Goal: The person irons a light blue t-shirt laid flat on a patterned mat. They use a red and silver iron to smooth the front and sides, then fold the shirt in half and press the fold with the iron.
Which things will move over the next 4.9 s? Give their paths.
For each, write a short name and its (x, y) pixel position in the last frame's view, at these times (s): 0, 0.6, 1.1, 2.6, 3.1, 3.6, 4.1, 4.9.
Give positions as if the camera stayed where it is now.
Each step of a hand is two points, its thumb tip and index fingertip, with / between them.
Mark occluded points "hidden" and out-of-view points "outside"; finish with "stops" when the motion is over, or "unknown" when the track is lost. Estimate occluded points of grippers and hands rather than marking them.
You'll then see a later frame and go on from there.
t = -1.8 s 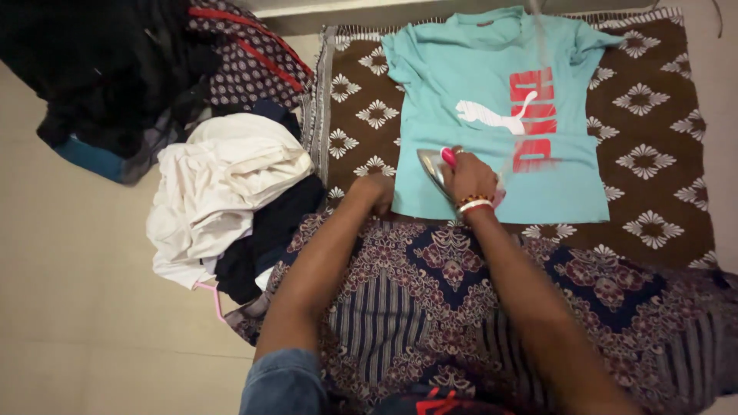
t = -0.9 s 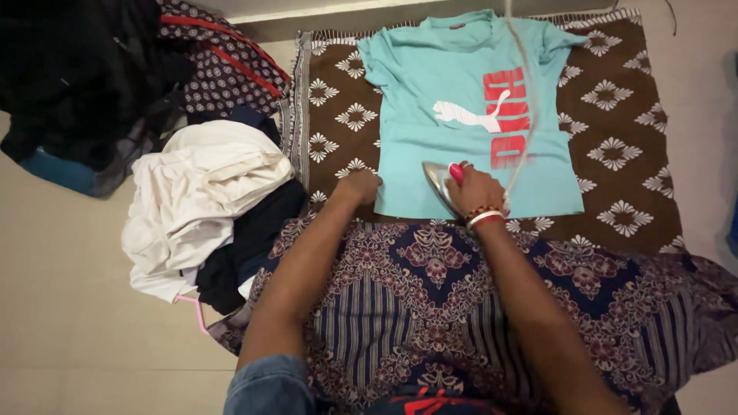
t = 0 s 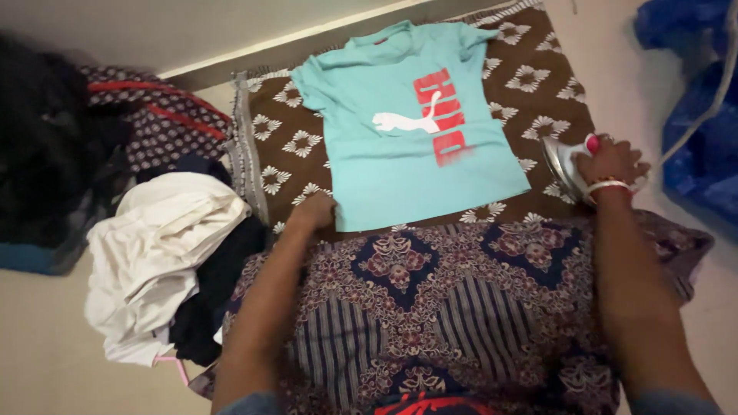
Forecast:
red and silver iron: (582, 165) (602, 164) (602, 164) (602, 164) (602, 164) (602, 164) (602, 164) (594, 157)
left hand: (326, 213)/(333, 209) (342, 185)/(333, 175) (338, 177)/(335, 175) (336, 210)/(335, 214) (339, 214)/(336, 218) (367, 208)/(360, 196) (380, 225)/(378, 220) (387, 221)/(385, 219)
right hand: (574, 159)/(599, 143) (508, 141)/(524, 120) (497, 142)/(504, 138) (528, 183)/(526, 181) (511, 186)/(521, 184) (514, 160)/(513, 153) (503, 168)/(510, 162) (602, 149)/(617, 136)

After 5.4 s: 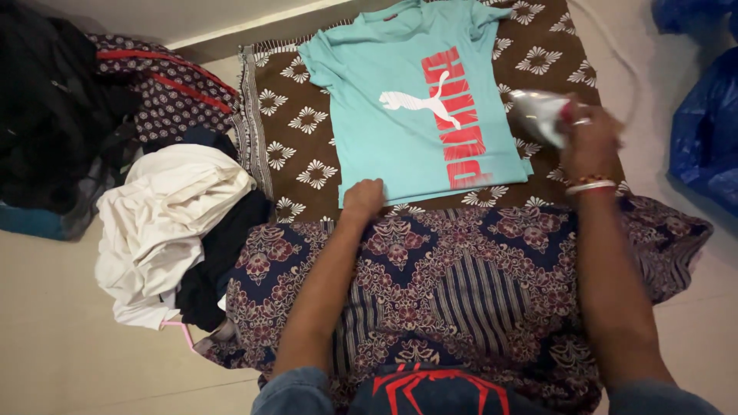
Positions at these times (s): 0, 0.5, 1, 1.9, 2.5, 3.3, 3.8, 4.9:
red and silver iron: (556, 118) (508, 150) (501, 152) (503, 139) (491, 148) (495, 144) (533, 141) (623, 124)
left hand: (380, 196)/(378, 193) (378, 199)/(377, 196) (378, 204)/(375, 196) (350, 187)/(339, 186) (353, 193)/(340, 192) (373, 199)/(377, 192) (375, 202)/(377, 197) (380, 186)/(374, 186)
right hand: (567, 117)/(574, 111) (511, 141)/(501, 125) (498, 151)/(490, 134) (510, 139)/(505, 124) (491, 144)/(483, 128) (497, 138)/(494, 124) (541, 136)/(534, 123) (657, 97)/(665, 101)

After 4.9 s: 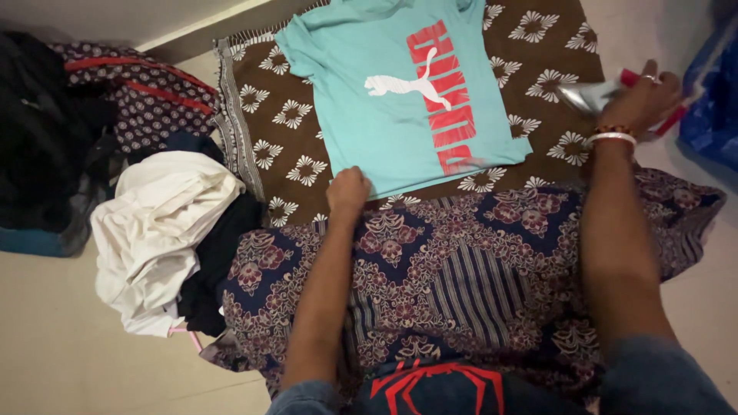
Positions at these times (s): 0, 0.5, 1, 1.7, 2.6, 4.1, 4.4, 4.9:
red and silver iron: (617, 97) (639, 75) stops
left hand: (365, 178)/(359, 178) (345, 164)/(338, 152) (344, 164)/(329, 145) (335, 167)/(330, 150) (335, 170)/(328, 164) (407, 155)/(392, 124) (394, 152)/(371, 129) (413, 148)/(408, 121)
right hand: (653, 66)/(662, 69) (496, 120)/(511, 103) (513, 93)/(517, 92) (502, 112)/(512, 103) (518, 122)/(509, 117) (435, 142)/(447, 104) (436, 146)/(448, 110) (409, 147)/(412, 114)

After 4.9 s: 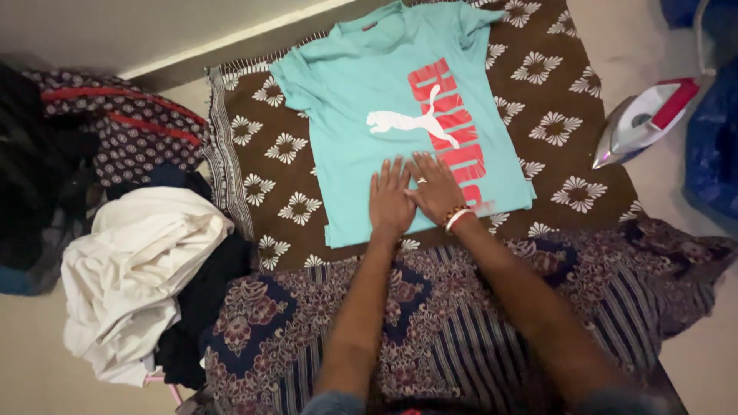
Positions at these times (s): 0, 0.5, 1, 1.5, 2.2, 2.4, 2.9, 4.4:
red and silver iron: (645, 121) (645, 121) (645, 121) (645, 121) (646, 116) (648, 112) (646, 123) (394, 181)
left hand: (412, 190)/(406, 163) (364, 180)/(333, 161) (381, 185)/(357, 160) (408, 193)/(387, 158) (439, 216)/(427, 181) (442, 216)/(429, 181) (446, 218)/(434, 185) (360, 251)/(357, 242)
right hand: (407, 190)/(410, 157) (464, 158)/(488, 124) (439, 180)/(451, 143) (463, 165)/(482, 131) (661, 142)/(640, 115) (668, 129)/(650, 107) (688, 118)/(678, 109) (375, 187)/(388, 176)

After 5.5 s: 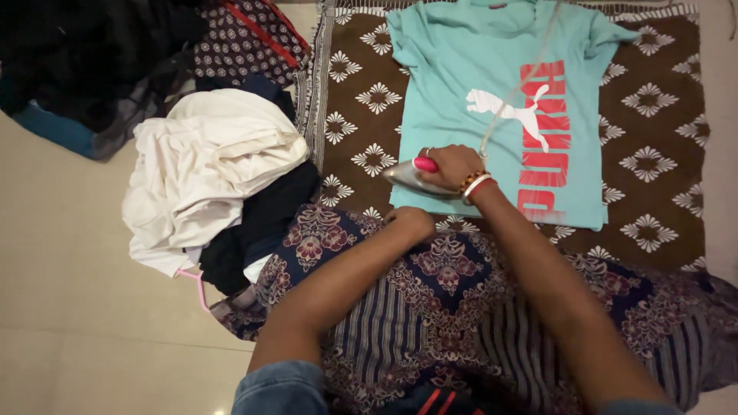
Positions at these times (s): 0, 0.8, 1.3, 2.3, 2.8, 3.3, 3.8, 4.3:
red and silver iron: (427, 176) (476, 164) (475, 162) (448, 132) (474, 145) (507, 156) (505, 167) (524, 181)
left hand: (429, 239)/(419, 233) (431, 235)/(427, 226) (432, 222)/(440, 210) (433, 223)/(441, 214) (437, 226)/(444, 217) stops
right hand: (420, 175)/(427, 164) (467, 158)/(478, 145) (467, 159)/(475, 142) (444, 121)/(456, 114) (465, 135)/(480, 123) (502, 140)/(520, 132) (496, 157)/(514, 150) (515, 174)/(530, 163)

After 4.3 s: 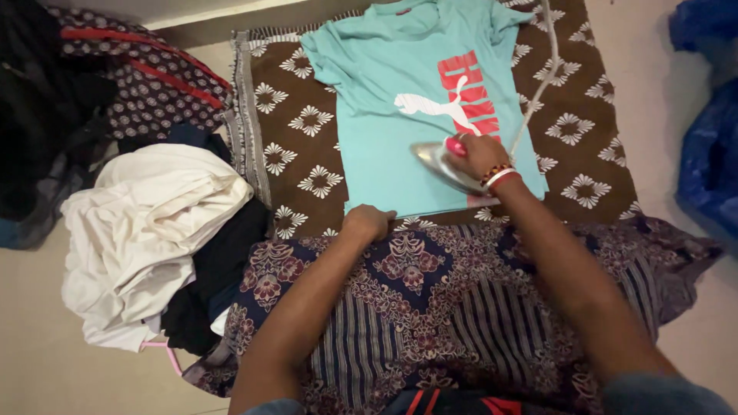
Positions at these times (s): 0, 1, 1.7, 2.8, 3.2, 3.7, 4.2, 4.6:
red and silver iron: (454, 163) (548, 178) (512, 188) (483, 175) (485, 158) (476, 159) (491, 174) (508, 172)
right hand: (445, 158)/(456, 144) (547, 176)/(562, 165) (512, 193)/(511, 174) (482, 176)/(482, 156) (485, 163)/(487, 143) (471, 159)/(477, 140) (489, 177)/(491, 158) (508, 170)/(511, 154)

